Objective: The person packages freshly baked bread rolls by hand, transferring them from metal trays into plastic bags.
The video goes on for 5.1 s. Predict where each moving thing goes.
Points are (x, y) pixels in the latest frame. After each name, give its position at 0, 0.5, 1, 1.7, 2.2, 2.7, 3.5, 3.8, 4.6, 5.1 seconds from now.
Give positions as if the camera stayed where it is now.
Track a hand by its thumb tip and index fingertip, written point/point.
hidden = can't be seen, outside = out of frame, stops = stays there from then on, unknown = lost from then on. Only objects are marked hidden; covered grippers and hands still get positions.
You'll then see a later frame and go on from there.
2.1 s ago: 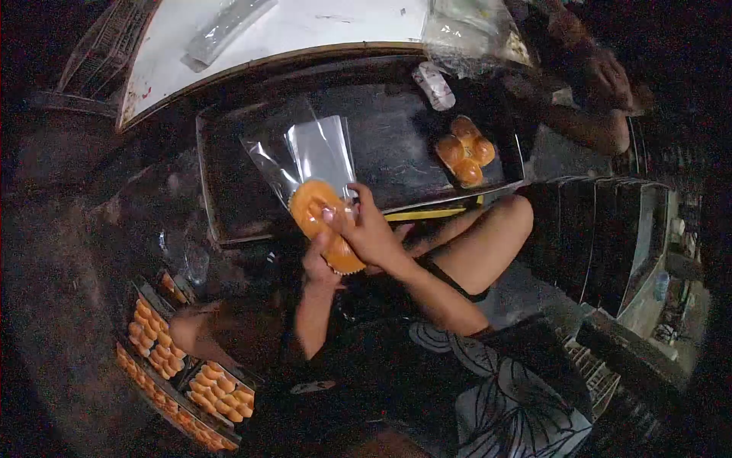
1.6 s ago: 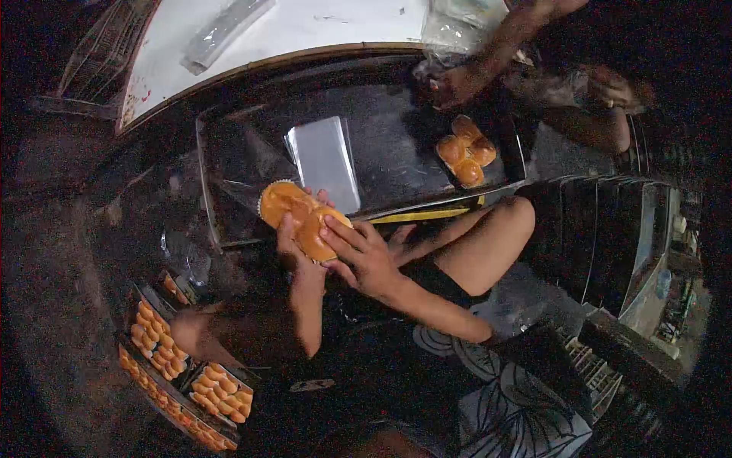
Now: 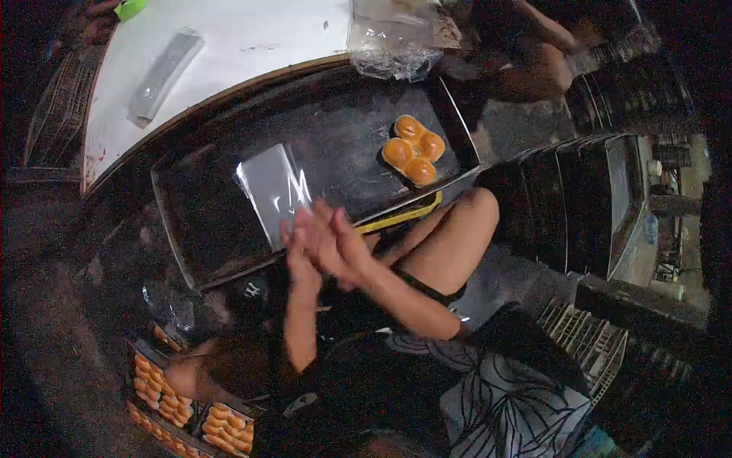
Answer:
stack of clear plastic bags: (276, 192) (276, 192) (276, 192) (276, 192) (275, 198) (272, 190) (257, 39) stops
double bread roll in paper liner: (420, 136) (420, 105) (296, 227) (247, 248) outside stops
clear plastic bag: (293, 212) (260, 249) (237, 243) (230, 224) outside stops
left hand: (305, 229)/(306, 219) (252, 239)/(254, 227) (236, 241)/(228, 218) (270, 253)/(268, 238) (261, 214)/(257, 213) (284, 208)/(272, 204) (176, 114)/(161, 117) (139, 372)/(131, 380) (184, 449)/(192, 455) (187, 435)/(197, 440)
right hand: (344, 207)/(313, 206) (431, 119)/(443, 110) (306, 228)/(327, 216) (282, 269)/(275, 232) (276, 183)/(296, 157) (287, 211)/(304, 201) (335, 209)/(341, 189) (311, 244)/(310, 233) (290, 229)/(295, 215) (276, 202)/(284, 185)

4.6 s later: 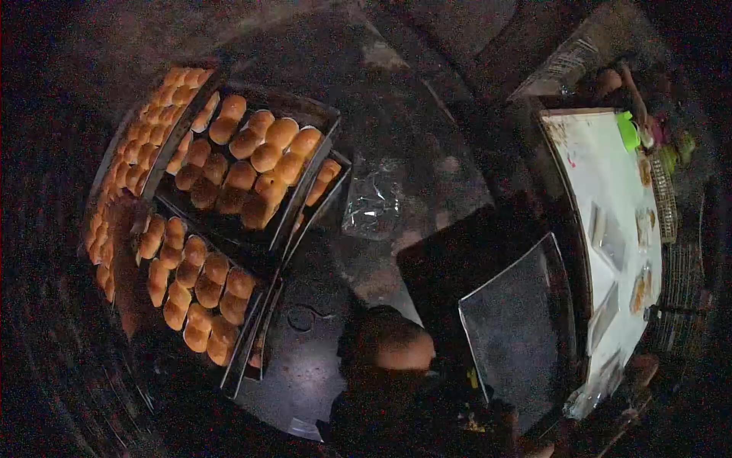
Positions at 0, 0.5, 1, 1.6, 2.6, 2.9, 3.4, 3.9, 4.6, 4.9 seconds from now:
metal baking tray: (140, 166) (166, 186) (296, 252) (481, 328) (529, 435) (541, 425) outside outside outside outside
left hand: (132, 189)/(124, 200) (168, 223)/(159, 236) (243, 348)/(231, 348) (233, 372)/(208, 365) (613, 450)/(613, 438) (607, 437)/(605, 428) outside unknown
right hand: (498, 394)/(502, 389) (522, 386)/(526, 383) (416, 173)/(424, 170) (501, 181)/(498, 179) outside outside outside unknown

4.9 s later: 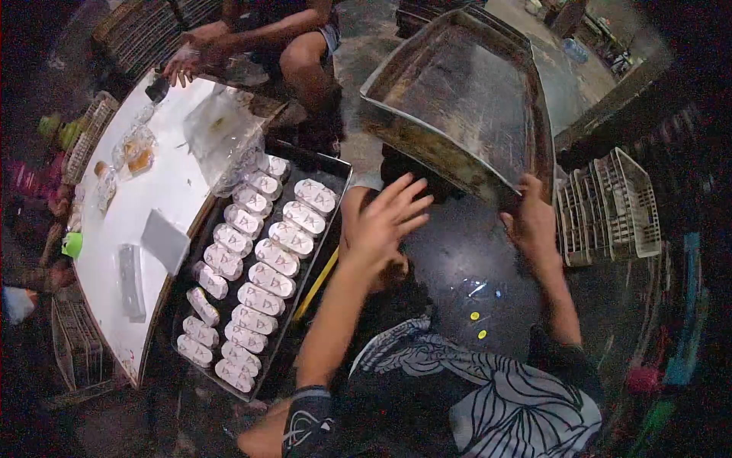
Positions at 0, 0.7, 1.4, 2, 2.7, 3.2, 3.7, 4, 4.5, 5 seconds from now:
metal baking tray: (463, 109) (494, 60) hidden hidden hidden hidden hidden hidden hidden hidden
metal baking tray: outside outside outside outside outside (228, 441) (236, 376) (200, 246) (244, 283) (267, 308)
left hand: (402, 193)/(411, 180) (229, 368)/(234, 354) outside outside outside outside (252, 453)/(240, 453) (163, 271)/(168, 289) (206, 284)/(208, 301) outside/(125, 451)
right hand: (503, 217)/(516, 192) (510, 92)/(512, 82) (392, 82)/(384, 67) (223, 396)/(214, 396) (249, 448)/(243, 444) (158, 440)/(163, 431) (292, 134)/(300, 141) (317, 74)/(322, 82) (218, 260)/(217, 221) (175, 271)/(226, 173)

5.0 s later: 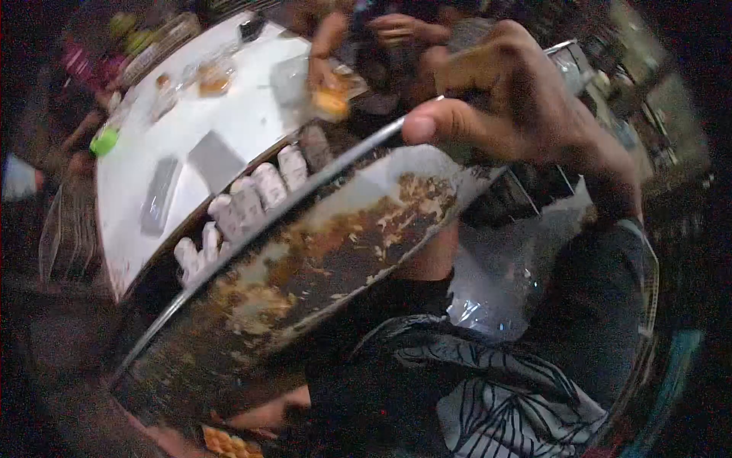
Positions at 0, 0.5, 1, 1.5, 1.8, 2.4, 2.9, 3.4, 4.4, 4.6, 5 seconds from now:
stack of clear plastic bags: (217, 160) (217, 160) (217, 160) (217, 160) (217, 160) (217, 160) (217, 160) (213, 162) (282, 252) (316, 203) (304, 231)
metal baking tray: (315, 263) (430, 251) (534, 155) (554, 120) (549, 112) (553, 111) hidden hidden hidden hidden hidden
left hand: (94, 378)/(86, 358) (279, 300)/(294, 283) (495, 217)/(484, 208) (286, 273)/(295, 257) (225, 336)/(226, 333) (235, 316)/(235, 313) (223, 335)/(218, 331) (225, 341)/(219, 340) (265, 273)/(258, 258) (322, 271)/(306, 252) (290, 249)/(282, 234)
right hand: (414, 149)/(474, 111) (580, 236)/(592, 226) (536, 253)/(541, 235) (571, 170)/(578, 161) (582, 164)/(583, 151) (563, 147)/(574, 153) (256, 174)/(257, 165) (227, 169)/(233, 163) (299, 262)/(301, 262) (333, 217)/(338, 219) (318, 247)/(315, 244)

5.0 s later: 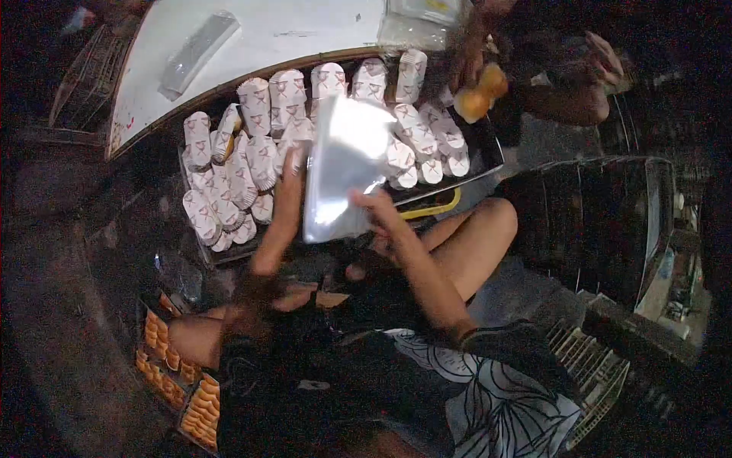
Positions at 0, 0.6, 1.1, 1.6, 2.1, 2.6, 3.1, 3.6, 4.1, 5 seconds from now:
stack of clear plastic bags: (345, 168) (389, 165) (320, 163) (333, 166) (298, 178) stops
double bread roll in paper liner: hidden (292, 161) (276, 130) (294, 151) (294, 151) (294, 151) (297, 146) (350, 234) (310, 253) (316, 220)
double bread roll with red mark: hidden (259, 149) (242, 146) (237, 168) stops
double bread roll in paper liner: hidden (241, 122) (214, 151) (246, 152) stops
clear plastic bag: hidden hidden hidden hidden (341, 235) (351, 205) (257, 159) (249, 158) (255, 192) (263, 191)
left hand: (317, 179)/(316, 156) (224, 151)/(219, 134) (213, 172)/(216, 164) (350, 216)/(345, 191) (351, 233)/(348, 227) (368, 244)/(366, 223) (250, 150)/(255, 140) (226, 160)/(244, 149) (245, 216)/(239, 176) (249, 215)/(250, 184)
right hand: (352, 193)/(350, 186) (414, 177)/(421, 165) (334, 176)/(341, 175) (344, 191)/(365, 177) (361, 238)/(359, 231) (357, 180)/(333, 169) (289, 155)/(294, 159) (358, 245)/(349, 222) (298, 238)/(319, 228) (295, 205)/(318, 202)

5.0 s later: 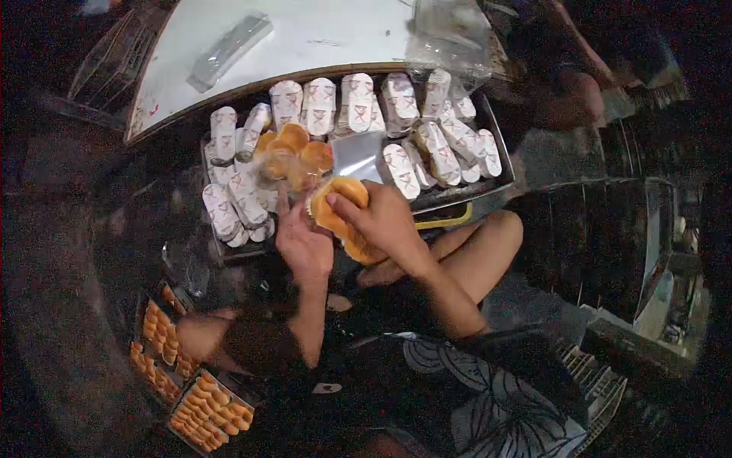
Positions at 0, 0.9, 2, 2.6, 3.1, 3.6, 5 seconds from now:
double bread roll in paper liner: (349, 218) (307, 214) outside hidden hidden hidden hidden
double bread roll with red mark: (311, 164) (311, 164) (311, 164) (311, 164) (269, 96) (178, 163) (178, 163)
double bread roll in paper liner: (285, 149) (285, 149) (285, 149) (270, 154) (313, 92) (353, 260) (280, 217)
clear plastic bag: (292, 189) (299, 201) outside hidden hidden hidden hidden
clear plastic bag: hidden hidden (363, 207) (241, 234) (239, 235) (247, 224) (289, 218)
left hand: (288, 206)/(288, 177) (292, 227)/(307, 205) (359, 234)/(360, 226) (233, 235)/(237, 222) (221, 242)/(219, 219) (224, 240)/(233, 212) (340, 239)/(343, 230)
right hand: (335, 200)/(352, 200) (328, 260)/(338, 211) (367, 234)/(368, 228) (303, 183)/(283, 153) (300, 91)/(321, 81) (370, 230)/(353, 239) (328, 207)/(328, 199)

